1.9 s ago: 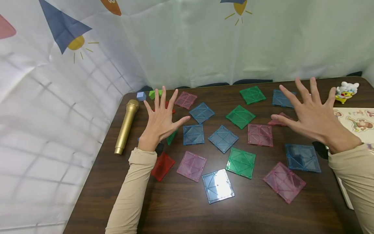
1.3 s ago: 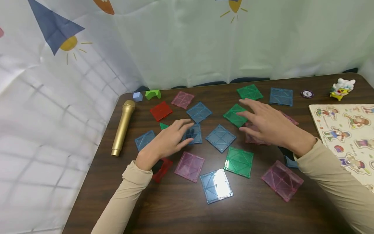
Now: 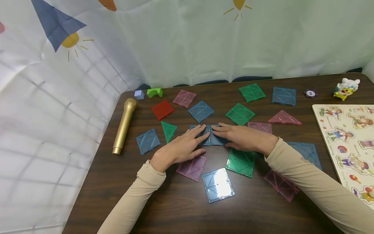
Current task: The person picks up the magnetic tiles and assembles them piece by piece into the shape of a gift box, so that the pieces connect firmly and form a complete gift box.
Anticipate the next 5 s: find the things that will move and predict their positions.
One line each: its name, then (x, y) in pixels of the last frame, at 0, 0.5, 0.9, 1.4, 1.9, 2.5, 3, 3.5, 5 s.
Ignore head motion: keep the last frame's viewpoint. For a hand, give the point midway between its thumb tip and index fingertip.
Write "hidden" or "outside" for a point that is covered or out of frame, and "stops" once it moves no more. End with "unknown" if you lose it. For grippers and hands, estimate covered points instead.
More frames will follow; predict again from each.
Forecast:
purple square magnetic tile: (192, 166) (194, 165) (195, 162) (200, 157) stops
green square magnetic tile: (241, 162) (241, 162) (241, 162) (241, 162) (240, 161) (229, 160) (222, 157) stops
green triangular magnetic tile: (168, 130) (168, 130) (168, 130) (168, 130) (168, 130) (168, 130) (168, 130) (168, 130) (177, 116)
left hand: (202, 143) (195, 159) (193, 160) (199, 154) (200, 154) (200, 154) (200, 154) (202, 148) (177, 124)
right hand: (214, 139) (214, 139) (214, 139) (213, 138) (233, 158) (222, 163) (216, 162) stops

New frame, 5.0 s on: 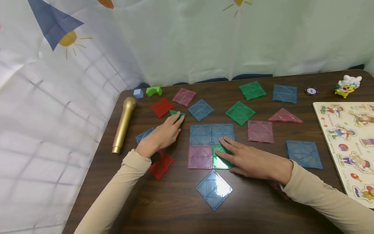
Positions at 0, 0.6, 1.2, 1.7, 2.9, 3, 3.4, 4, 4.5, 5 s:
blue square magnetic tile: (144, 136) (144, 136) (149, 139) (178, 136) (180, 133) stops
red square magnetic tile: (161, 165) (161, 165) (161, 165) (161, 165) (160, 165) (166, 165) (179, 157) (183, 157) (171, 146) (171, 146)
pink square magnetic tile: (261, 131) (261, 131) (261, 131) (261, 131) (261, 131) (261, 131) (261, 131) (261, 131) (258, 131) (247, 137)
left hand: (176, 123) (177, 115) (150, 143) (178, 143) (160, 169) (165, 169) (178, 159) (181, 158) (184, 158) (204, 154)
right hand: (217, 163) (217, 163) (217, 163) (217, 163) (217, 163) (217, 163) (217, 162) (218, 162) (252, 142) (244, 148)

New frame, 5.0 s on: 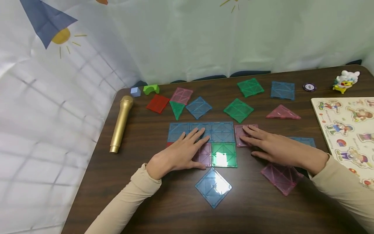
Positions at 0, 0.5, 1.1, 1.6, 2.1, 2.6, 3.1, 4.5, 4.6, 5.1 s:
blue square magnetic tile: (200, 132) (201, 131) (201, 131) (201, 131) (201, 131) (201, 131) (202, 134) (208, 138) stops
blue square magnetic tile: (223, 132) (223, 132) (223, 132) (223, 132) (223, 132) (223, 132) (224, 135) (228, 138) stops
purple square magnetic tile: (203, 155) (203, 155) (203, 155) (203, 155) (203, 155) (203, 155) (204, 158) (210, 162) stops
green square magnetic tile: (224, 155) (224, 155) (224, 155) (224, 155) (224, 155) (224, 155) (226, 158) (235, 161) stops
blue square magnetic tile: (178, 132) (178, 132) (178, 132) (178, 132) (178, 132) (178, 132) (179, 134) (185, 140) stops
red square magnetic tile: (169, 145) (169, 145) (169, 145) (169, 145) (169, 145) (169, 145) (171, 149) (177, 157) stops
pink square magnetic tile: (246, 135) (246, 132) (247, 132) (247, 132) (247, 132) (247, 132) (248, 134) (261, 128) stops
blue square magnetic tile: (213, 188) (213, 188) (212, 190) (244, 189) (253, 162) (248, 155) (253, 158) (261, 164) stops
green square magnetic tile: (238, 110) (238, 110) (238, 110) (238, 110) (238, 110) (238, 110) (238, 110) (226, 115) stops
purple square magnetic tile: (283, 177) (283, 177) (283, 177) (283, 177) (297, 161) (296, 185) stops
right hand: (243, 146) (239, 144) (211, 199) (241, 199) (254, 174) (246, 168) (251, 142) (221, 129) (221, 131) (223, 134)

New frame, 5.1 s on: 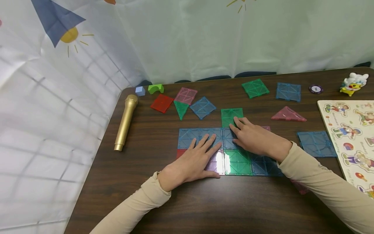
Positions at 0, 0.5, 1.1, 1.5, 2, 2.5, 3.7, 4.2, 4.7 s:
blue square magnetic tile: (233, 138) (233, 138) (233, 138) (233, 138) (233, 141) (231, 131) stops
purple square magnetic tile: (214, 162) (214, 162) (214, 162) (214, 162) (213, 164) (212, 154) (212, 150) stops
green square magnetic tile: (238, 162) (238, 162) (238, 162) (238, 162) (238, 164) (235, 154) stops
blue square magnetic tile: (189, 138) (189, 138) (189, 138) (188, 138) (188, 137) (189, 129) stops
red square magnetic tile: (181, 153) (181, 153) (181, 153) (181, 153) (189, 172) (192, 161) (188, 150) stops
blue square magnetic tile: (265, 166) (265, 166) (265, 166) (265, 166) (267, 175) (267, 163) (272, 159) stops
blue square magnetic tile: (203, 108) (203, 107) (207, 113) (212, 118) (211, 120) (210, 113) stops
red square magnetic tile: (162, 103) (162, 103) (162, 103) (162, 103) (162, 103) (162, 103) (162, 104) (181, 116) (212, 182)
right hand: (227, 135) (227, 135) (227, 135) (227, 135) (228, 156) (228, 150) (228, 149) unknown

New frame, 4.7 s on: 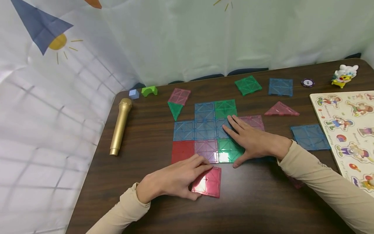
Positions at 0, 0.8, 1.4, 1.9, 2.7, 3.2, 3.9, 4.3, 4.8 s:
purple square magnetic tile: (296, 183) (296, 183) (294, 168) (291, 173) (232, 181) (229, 177) (232, 176) stops
left hand: (202, 183) (206, 176) unknown
right hand: (223, 147) (225, 148) (286, 175) (282, 179) (223, 186) (219, 181) (227, 150) (227, 150) unknown

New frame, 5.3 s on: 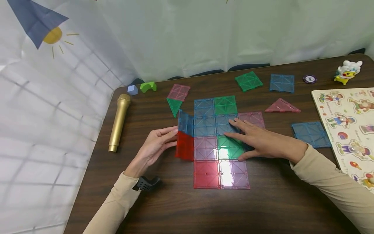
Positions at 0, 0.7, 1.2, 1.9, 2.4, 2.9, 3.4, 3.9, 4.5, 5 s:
pink square magnetic tile: (252, 120) (252, 120) (252, 120) (252, 120) (252, 120) (252, 120) (252, 120) (250, 123) (241, 118) (238, 117)
blue square magnetic tile: (256, 146) (256, 146) (256, 146) (256, 146) (256, 146) (256, 146) (256, 146) (257, 145) (247, 142) (244, 141)
red square magnetic tile: (207, 174) (207, 174) (207, 174) (203, 158) stops
purple square magnetic tile: (234, 174) (234, 174) (226, 174) (230, 158) (233, 158) stops
left hand: (172, 129) (175, 126) (179, 125) (181, 126) stops
right hand: (226, 148) (209, 180) (205, 180) (210, 161) (223, 145) (286, 136) (262, 136) (263, 128) (246, 118) (241, 118)

